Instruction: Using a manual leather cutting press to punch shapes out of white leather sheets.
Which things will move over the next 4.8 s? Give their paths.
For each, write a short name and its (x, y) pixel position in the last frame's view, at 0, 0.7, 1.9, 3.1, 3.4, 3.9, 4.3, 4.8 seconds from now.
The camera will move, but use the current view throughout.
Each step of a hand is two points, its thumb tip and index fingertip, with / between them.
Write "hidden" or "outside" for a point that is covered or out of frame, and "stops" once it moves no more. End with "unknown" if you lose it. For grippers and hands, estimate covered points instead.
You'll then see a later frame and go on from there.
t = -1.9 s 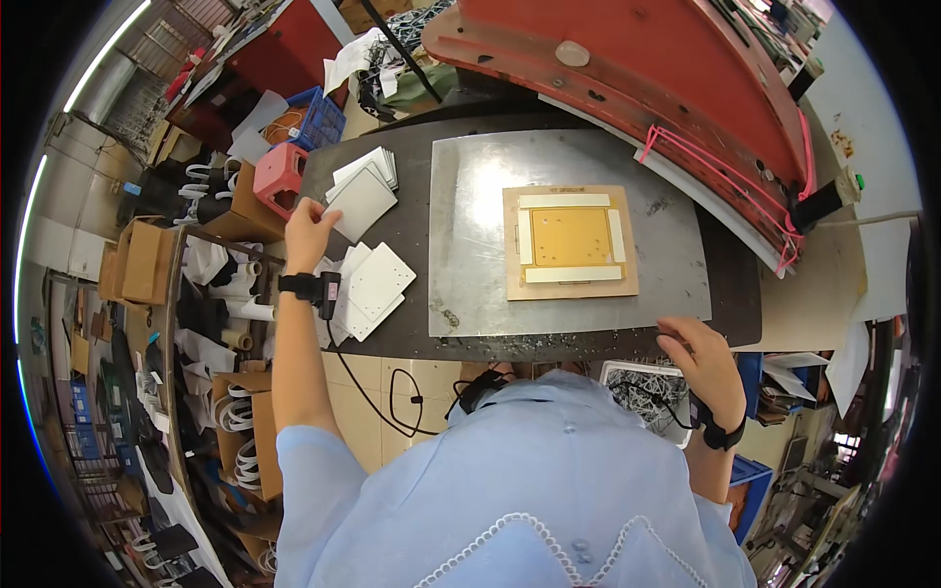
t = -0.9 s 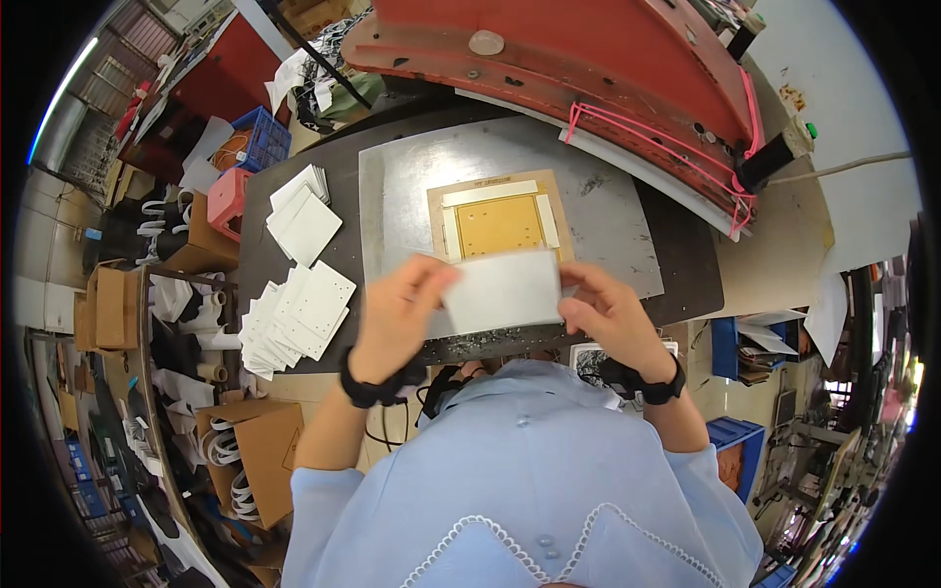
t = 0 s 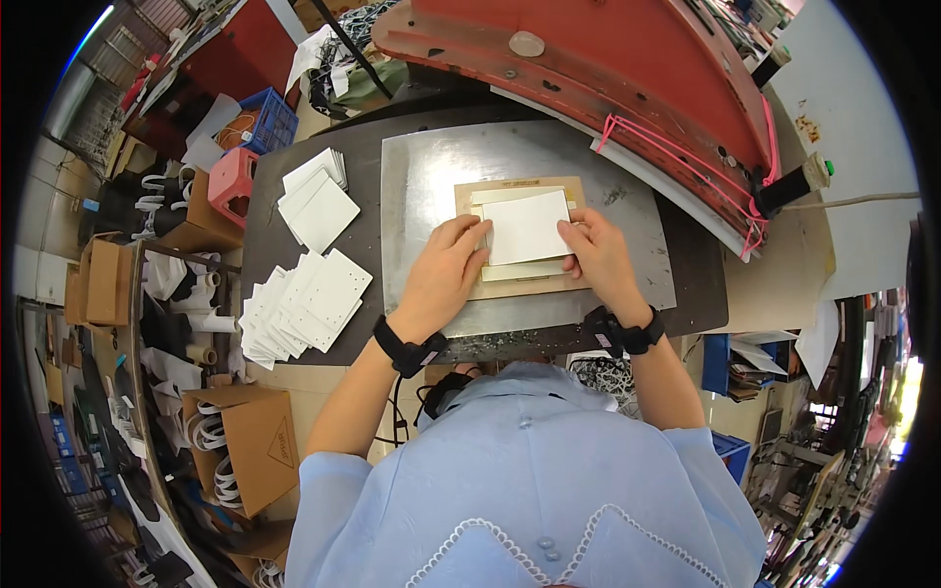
red swing-arm press head: (625, 71) (625, 71) (618, 98) (535, 162) (536, 174) (567, 164) (607, 130) (629, 83)
left hand: (486, 254)/(487, 228) (482, 256)/(488, 218) (505, 342)/(518, 323) (312, 372)/(383, 353) (328, 372)/(395, 354) (423, 437)/(537, 323) (557, 345)/(575, 279) (486, 272)/(487, 245)
right hand: (562, 225)/(560, 226) (562, 241)/(558, 226) (750, 225)/(773, 203) (796, 232)/(764, 221) (784, 236)/(754, 228) (819, 189)/(791, 172) (818, 260)/(771, 210) (742, 239)/(778, 214)

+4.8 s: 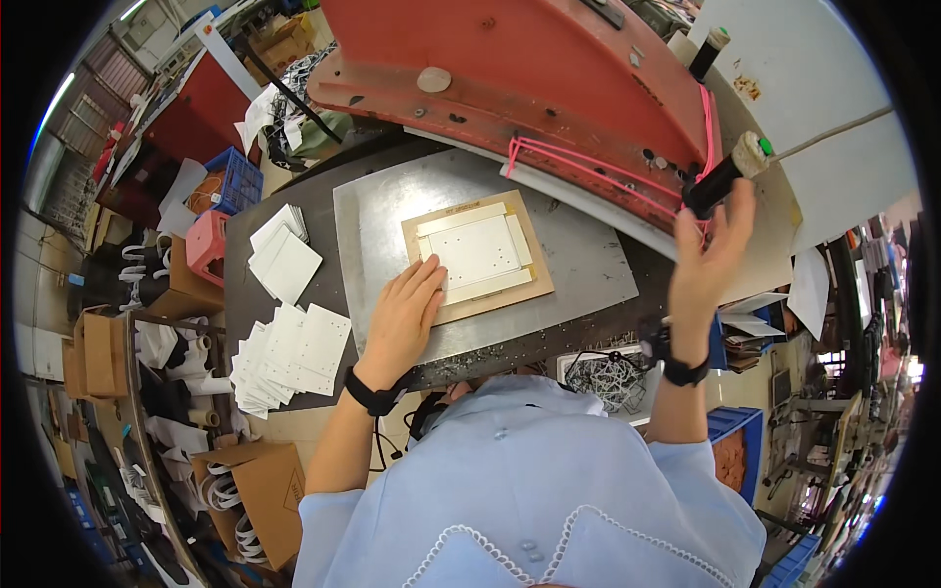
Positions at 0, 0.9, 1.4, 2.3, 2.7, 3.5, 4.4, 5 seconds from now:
white leather sheet: (476, 250) (454, 291) (298, 344) stops
white leather sheet: (285, 265) (285, 265) (285, 265) (289, 264) (282, 255) (519, 240) (471, 251) (470, 252)
white leather sheet: hidden hidden hidden hidden hidden (331, 275) (308, 275) (308, 275)
left hand: (443, 298)/(440, 272) (435, 303)/(427, 284) (287, 344)/(277, 327) (294, 293)/(269, 273) (263, 263)/(258, 261) (304, 279)/(306, 273) (447, 284)/(438, 251) (445, 285)/(437, 245)
right hand: (682, 214)/(716, 179) (502, 294)/(500, 281) (473, 292)/(471, 283) (684, 348)/(686, 335) (614, 329)/(613, 309) (559, 250)/(549, 261) (511, 253)/(514, 239) (510, 256)/(507, 243)

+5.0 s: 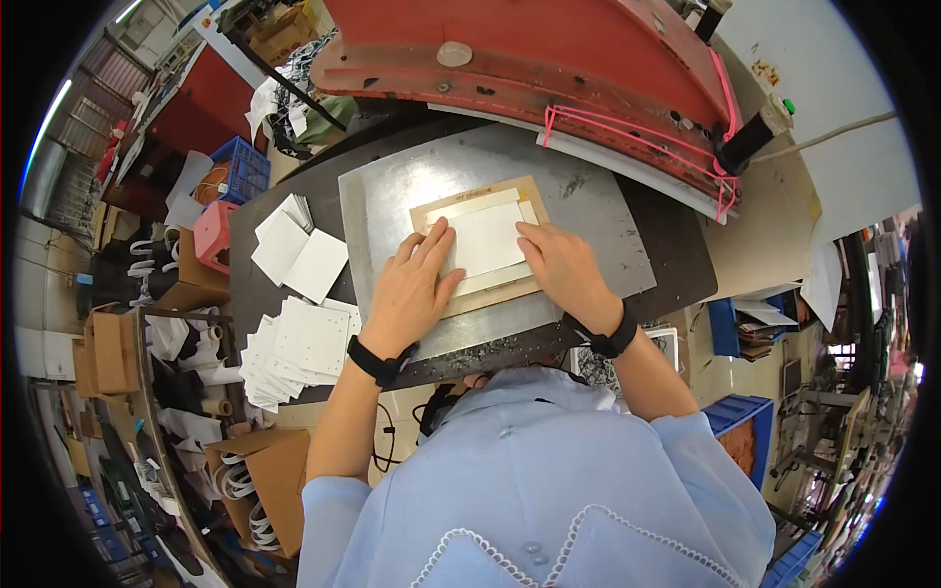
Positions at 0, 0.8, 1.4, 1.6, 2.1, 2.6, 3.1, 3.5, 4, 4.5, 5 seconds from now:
red swing-arm press head: (562, 62) (559, 56) (559, 86) (543, 120) (494, 168) (479, 184) (480, 178) (530, 139) (558, 81) (558, 58) (558, 58)
white leather sheet: (482, 241) (484, 242) (484, 242) (484, 242) (484, 242) (484, 242) (484, 242) (484, 242) (484, 242) (484, 240) (454, 308)
left hand: (456, 275)/(447, 233) (434, 343)/(436, 320) (525, 373)/(540, 347) (575, 390)/(570, 295) (286, 427)/(365, 379) (302, 409)/(350, 376) (343, 443)/(386, 368) (565, 392)/(561, 305) (457, 307)/(449, 266) (460, 305)/(450, 266) (434, 304)/(410, 252)
right hand: (524, 244)/(521, 230) (734, 109)/(746, 104) (717, 270)/(728, 196) (795, 200)/(792, 164) (785, 166)/(741, 147) (748, 196)/(716, 186) (773, 158)/(739, 138) (795, 144)/(776, 117) (733, 182)/(752, 145) (528, 254)/(534, 235) (515, 291)/(506, 275)

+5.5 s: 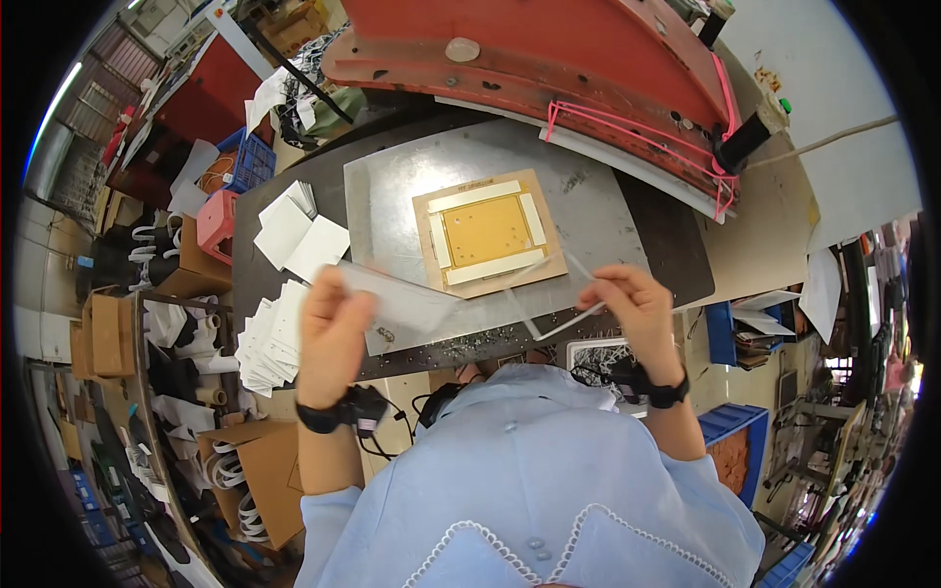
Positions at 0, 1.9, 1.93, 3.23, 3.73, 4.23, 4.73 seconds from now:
red swing-arm press head: (566, 59) (566, 59) (566, 59) (566, 59) (568, 63) (551, 120) (507, 168)
white leather sheet: (397, 298) (328, 319) stops
white leather sheet: (318, 248) (488, 228) stops
left hand: (360, 302)/(363, 284) (446, 259)/(445, 234) (447, 259)/(446, 234) (385, 264)/(368, 230) (462, 326)/(470, 308) (556, 376)/(556, 280) (269, 379)/(341, 345)
right hand: (603, 287)/(593, 279) (523, 213)/(527, 220) (524, 213)/(527, 220) (752, 134)/(781, 132) (728, 140)/(744, 132) (801, 198)/(804, 172) (777, 167)/(735, 145)

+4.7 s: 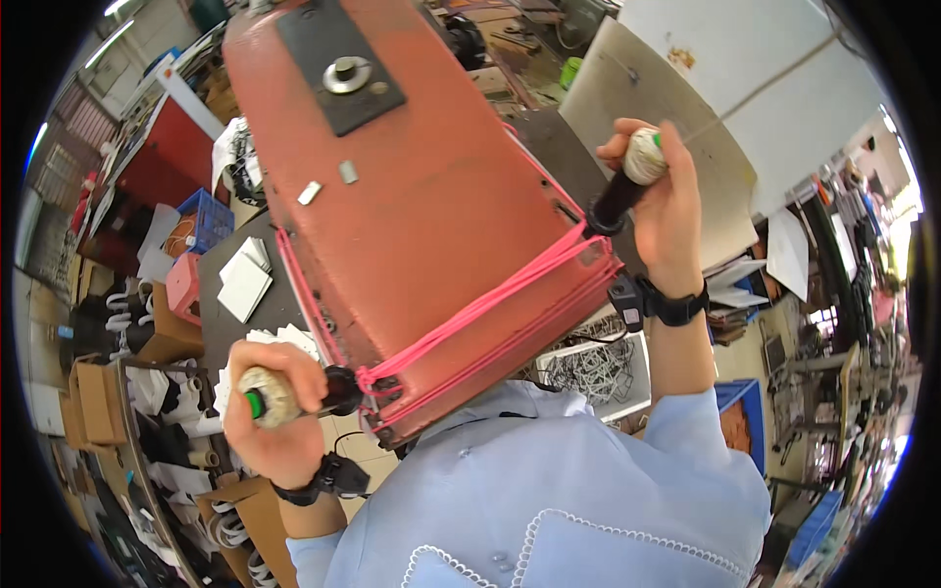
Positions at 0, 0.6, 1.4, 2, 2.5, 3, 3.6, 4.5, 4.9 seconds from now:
red swing-arm press head: (404, 198) (399, 218) (443, 165) (474, 94) stops
left hand: (224, 393)/(279, 364) (236, 402)/(276, 381) (553, 358)/(515, 234) (402, 300)/(390, 270) (455, 344)/(447, 291) (527, 375)/(529, 324) (522, 362)/(527, 331) (394, 307)/(385, 283) (398, 304)/(392, 278)
right hand: (667, 133)/(622, 126) (635, 168)/(598, 168) (706, 97)/(698, 75) (621, 160)/(665, 120) (461, 219)/(461, 191) (450, 223)/(435, 185) (438, 284)/(418, 273) (455, 254)/(463, 238) (445, 255)/(451, 236)

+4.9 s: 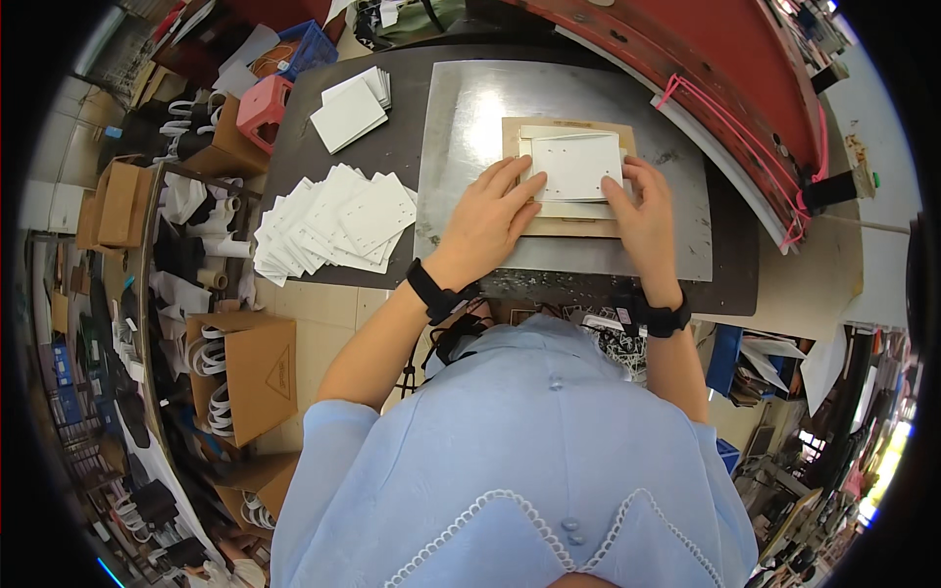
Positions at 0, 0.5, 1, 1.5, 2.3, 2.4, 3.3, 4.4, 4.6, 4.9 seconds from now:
white leather sheet: (575, 166) (584, 183) (506, 156) (498, 203) (352, 206) stops
white leather sheet: (348, 116) (348, 116) (348, 116) (348, 116) (348, 116) (348, 116) (548, 233) (576, 172) stops
left hand: (535, 206)/(542, 176) (475, 139)/(520, 138) (468, 156)/(479, 149) (449, 186)/(458, 178) (339, 153)/(320, 134) (331, 134)/(307, 118) (497, 197)/(502, 186) (531, 194)/(535, 165) (538, 196)/(540, 163) (537, 199)/(541, 160)
right hand: (608, 183)/(619, 168) (624, 192)/(628, 184) (689, 255)/(678, 243) (683, 285)/(682, 269) (673, 224)/(672, 210) (679, 228)/(677, 215) (598, 245)/(580, 244) (609, 173)/(611, 184) (608, 176)/(610, 184) (615, 185)/(614, 174)

